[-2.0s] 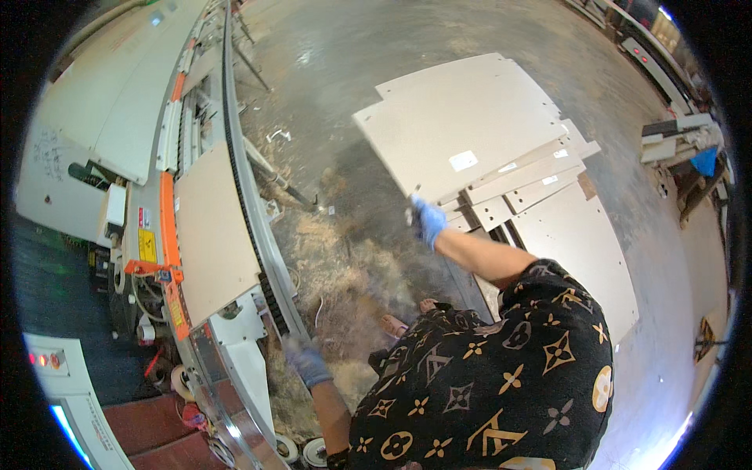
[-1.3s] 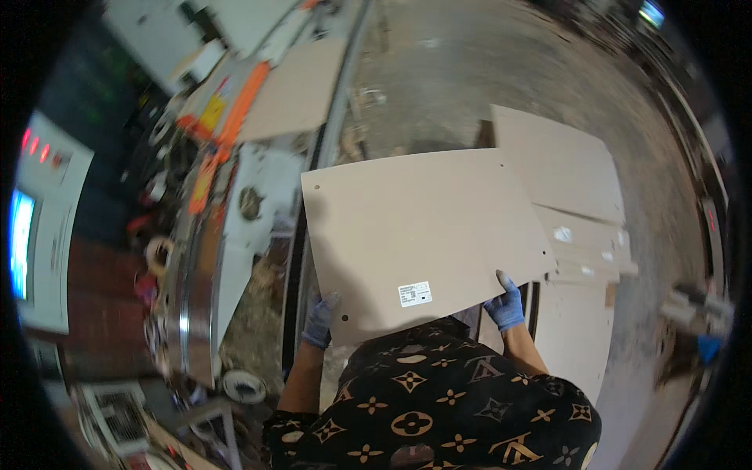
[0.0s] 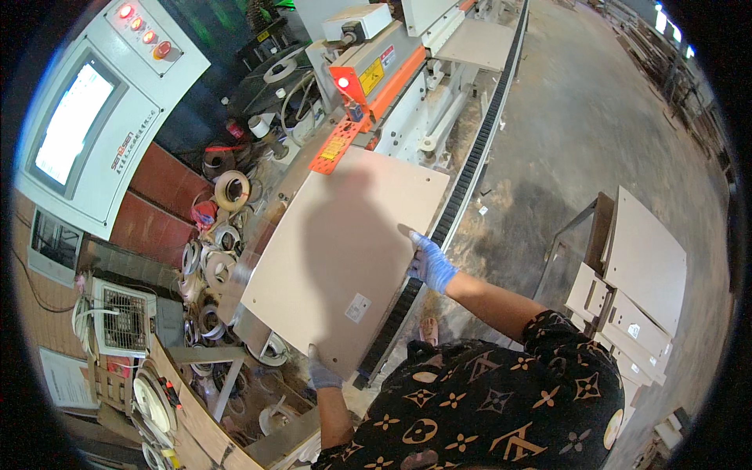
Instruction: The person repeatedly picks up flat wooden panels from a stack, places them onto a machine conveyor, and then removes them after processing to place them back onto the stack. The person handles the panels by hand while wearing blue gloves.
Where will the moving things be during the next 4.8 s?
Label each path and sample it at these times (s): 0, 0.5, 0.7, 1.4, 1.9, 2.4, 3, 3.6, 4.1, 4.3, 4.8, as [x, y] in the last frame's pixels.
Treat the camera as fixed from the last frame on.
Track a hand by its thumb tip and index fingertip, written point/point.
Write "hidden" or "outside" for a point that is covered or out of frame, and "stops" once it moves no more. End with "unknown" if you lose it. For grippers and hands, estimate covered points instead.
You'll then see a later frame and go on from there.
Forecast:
large square beige panel: [344, 253] [349, 234] [370, 207] [408, 152] [487, 32] stops
narrow beige strip: hidden hidden hidden [639, 328] [579, 311] [439, 223] [306, 199] [308, 194] [308, 172] [325, 152] hidden
left hand: [310, 344]/[323, 333] [317, 324]/[331, 314] [327, 298]/[341, 297] [362, 238]/[367, 241] [519, 332]/[524, 314] [411, 275]/[396, 263] [297, 222]/[284, 209] [294, 229]/[276, 217] [312, 183]/[289, 177] [325, 187]/[308, 173] [425, 256]/[406, 235]
right hand: [413, 232]/[403, 229] [423, 206]/[411, 206] [434, 182]/[422, 186] [607, 324]/[618, 304] [545, 315]/[554, 276] [523, 246]/[525, 220] [493, 276]/[492, 267] [479, 281]/[479, 273] [519, 306]/[524, 304] [564, 328]/[578, 323] [604, 324]/[601, 326]

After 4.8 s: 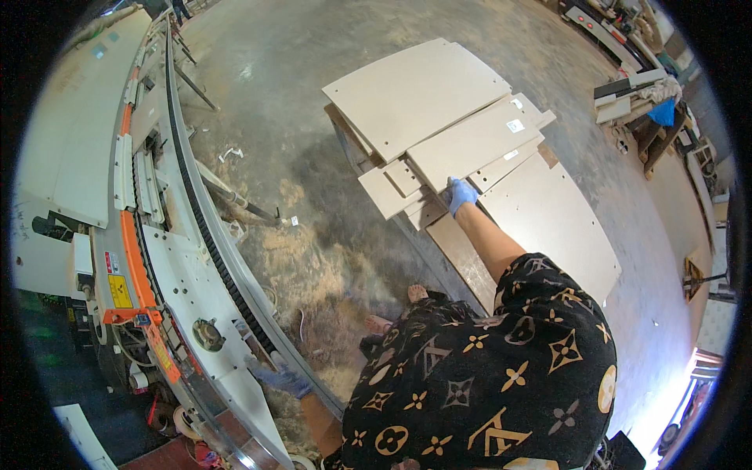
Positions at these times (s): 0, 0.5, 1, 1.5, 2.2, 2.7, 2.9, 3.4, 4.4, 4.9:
medium rectangular beige panel: [474, 143] [402, 225] [251, 341] [206, 394] [208, 375] [179, 342] [168, 314] hidden hidden hidden
long drilled beige plank: hidden [448, 166] [448, 166] [448, 166] [448, 166] [448, 166] [444, 151] [430, 147] [205, 396] [205, 420]
left hand: [270, 353]/[247, 357] [356, 314]/[326, 299] [303, 386]/[278, 394] [259, 412]/[245, 422] [247, 400]/[236, 411] [206, 359]/[194, 369] [237, 332]/[223, 335] [312, 308]/[289, 304] [280, 426]/[268, 436] [274, 427]/[260, 439]
right hand: [447, 178]/[448, 182] [412, 236]/[407, 231] [273, 335]/[273, 333] [229, 382]/[230, 381] [323, 283]/[317, 289] [423, 207]/[418, 212] [424, 184]/[415, 189] [398, 216]/[393, 225] [251, 351]/[253, 351] [231, 384]/[230, 386]

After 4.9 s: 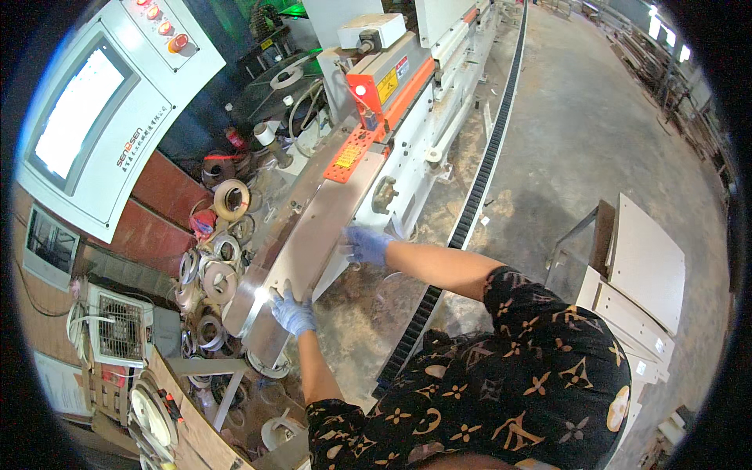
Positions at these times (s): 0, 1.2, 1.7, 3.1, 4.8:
long drilled beige plank: [323, 229] [342, 177] hidden hidden hidden
short narrow beige strip: [633, 382] [633, 382] [643, 338] [275, 249] [323, 170]
left hand: [313, 295]/[288, 283] [311, 221]/[292, 218] [460, 255]/[451, 234] [270, 288]/[266, 290] [319, 187]/[298, 176]
right hand: [347, 235]/[342, 234] [577, 311]/[573, 308] [608, 333]/[604, 340] [494, 295]/[488, 292] [580, 321]/[571, 324]

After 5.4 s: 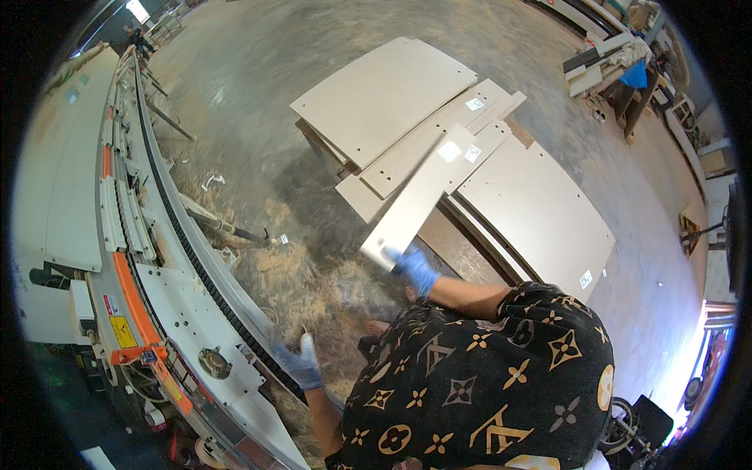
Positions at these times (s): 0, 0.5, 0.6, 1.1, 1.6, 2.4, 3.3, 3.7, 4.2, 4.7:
short narrow beige strip: [417, 197] [246, 313] [249, 360] [232, 417] [213, 427] [196, 420] hidden hidden hidden hidden
long beige plank with paired holes: [429, 137] [429, 137] [429, 137] [429, 137] [429, 137] [429, 137] [449, 138] [434, 163] [348, 282] [236, 334]
left hand: [304, 335]/[275, 326] [286, 390]/[286, 381] [291, 421]/[290, 414] [274, 448]/[276, 443] [254, 439]/[241, 444] [232, 427]/[222, 430] [276, 379]/[262, 373] [369, 297]/[364, 285] [309, 358]/[306, 346] [230, 362]/[230, 362]
right hand: [387, 251]/[387, 248] [327, 353]/[320, 347] [335, 345]/[331, 343] [359, 307]/[359, 307] [361, 309]/[360, 308] [357, 311]/[359, 311] [395, 192]/[407, 175] [385, 256]/[389, 225] [414, 229]/[375, 198] [313, 283]/[274, 264]

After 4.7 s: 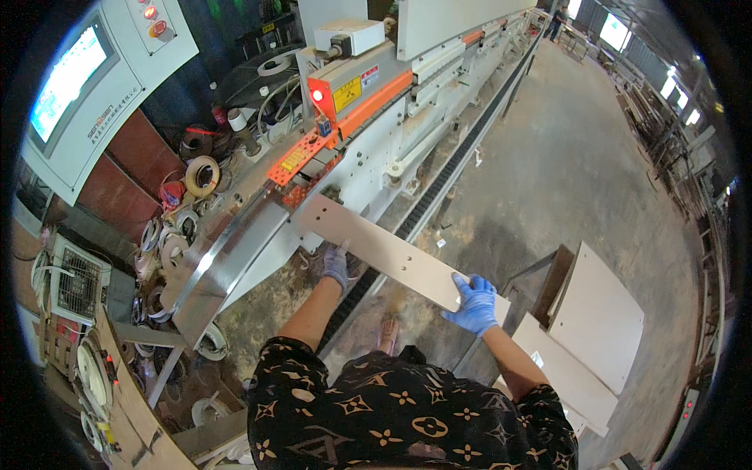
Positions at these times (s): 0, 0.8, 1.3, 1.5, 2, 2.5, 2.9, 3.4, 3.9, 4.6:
long beige plank with paired holes: [399, 258] [370, 154] [420, 140] [438, 158] [578, 207] stops
short beige strip with holes: [561, 419] [561, 419] [561, 419] [561, 419] [573, 394] [586, 393] [556, 366] [292, 199] [262, 165] [283, 156]
left hand: [344, 236]/[340, 232] [343, 183]/[343, 185] [358, 155]/[364, 159] [356, 146]/[362, 155] [428, 265]/[430, 260] [449, 324]/[448, 315] [467, 355]/[474, 345] [253, 227]/[259, 227] [257, 202]/[247, 187] [276, 184]/[264, 171]
right hand: [448, 314]/[458, 276] [424, 243]/[427, 206] [432, 210]/[437, 183] [432, 214]/[445, 194] [537, 387]/[532, 397] [549, 384]/[545, 385] [465, 375]/[467, 363] [400, 333]/[399, 328] [393, 324]/[393, 321] [414, 333]/[415, 329]

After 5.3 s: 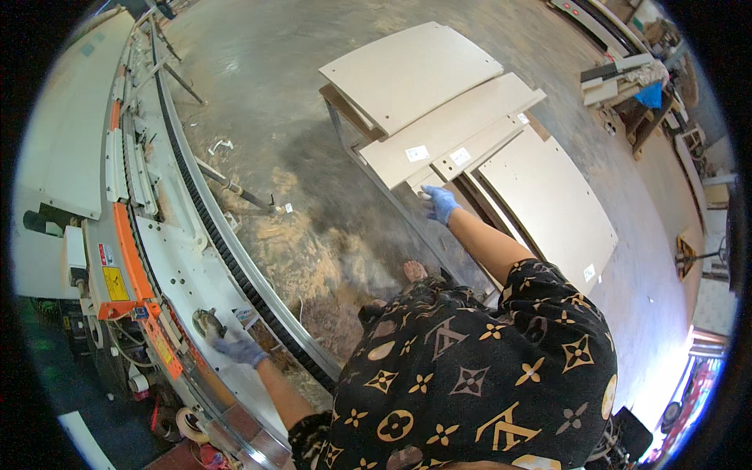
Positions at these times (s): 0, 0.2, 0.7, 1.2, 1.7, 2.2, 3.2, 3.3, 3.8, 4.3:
long wide beige board: [449, 129] [447, 127] [418, 184] [316, 296] [250, 425] [221, 429] [197, 379] [188, 370] [193, 326] hidden
large notched beige panel: [549, 206] [549, 206] [549, 206] [549, 206] [549, 206] [549, 206] [549, 206] [549, 206] [519, 200] [516, 221]
left hand: [232, 321]/[210, 333] [276, 315]/[250, 313] [352, 280]/[346, 272] [301, 457]/[297, 443] outside [318, 466]/outside [258, 408]/[243, 415] [265, 394]/[248, 397] [386, 285]/[371, 273] [475, 232]/[462, 233]
right hand: [422, 186]/[421, 190] [393, 172]/[391, 180] [396, 224]/[385, 228] [360, 275]/[352, 284] [253, 387]/[254, 386] [233, 405]/[227, 373] [276, 302]/[268, 277] [375, 264]/[377, 240] [551, 280]/[550, 284] [548, 292]/[540, 292]

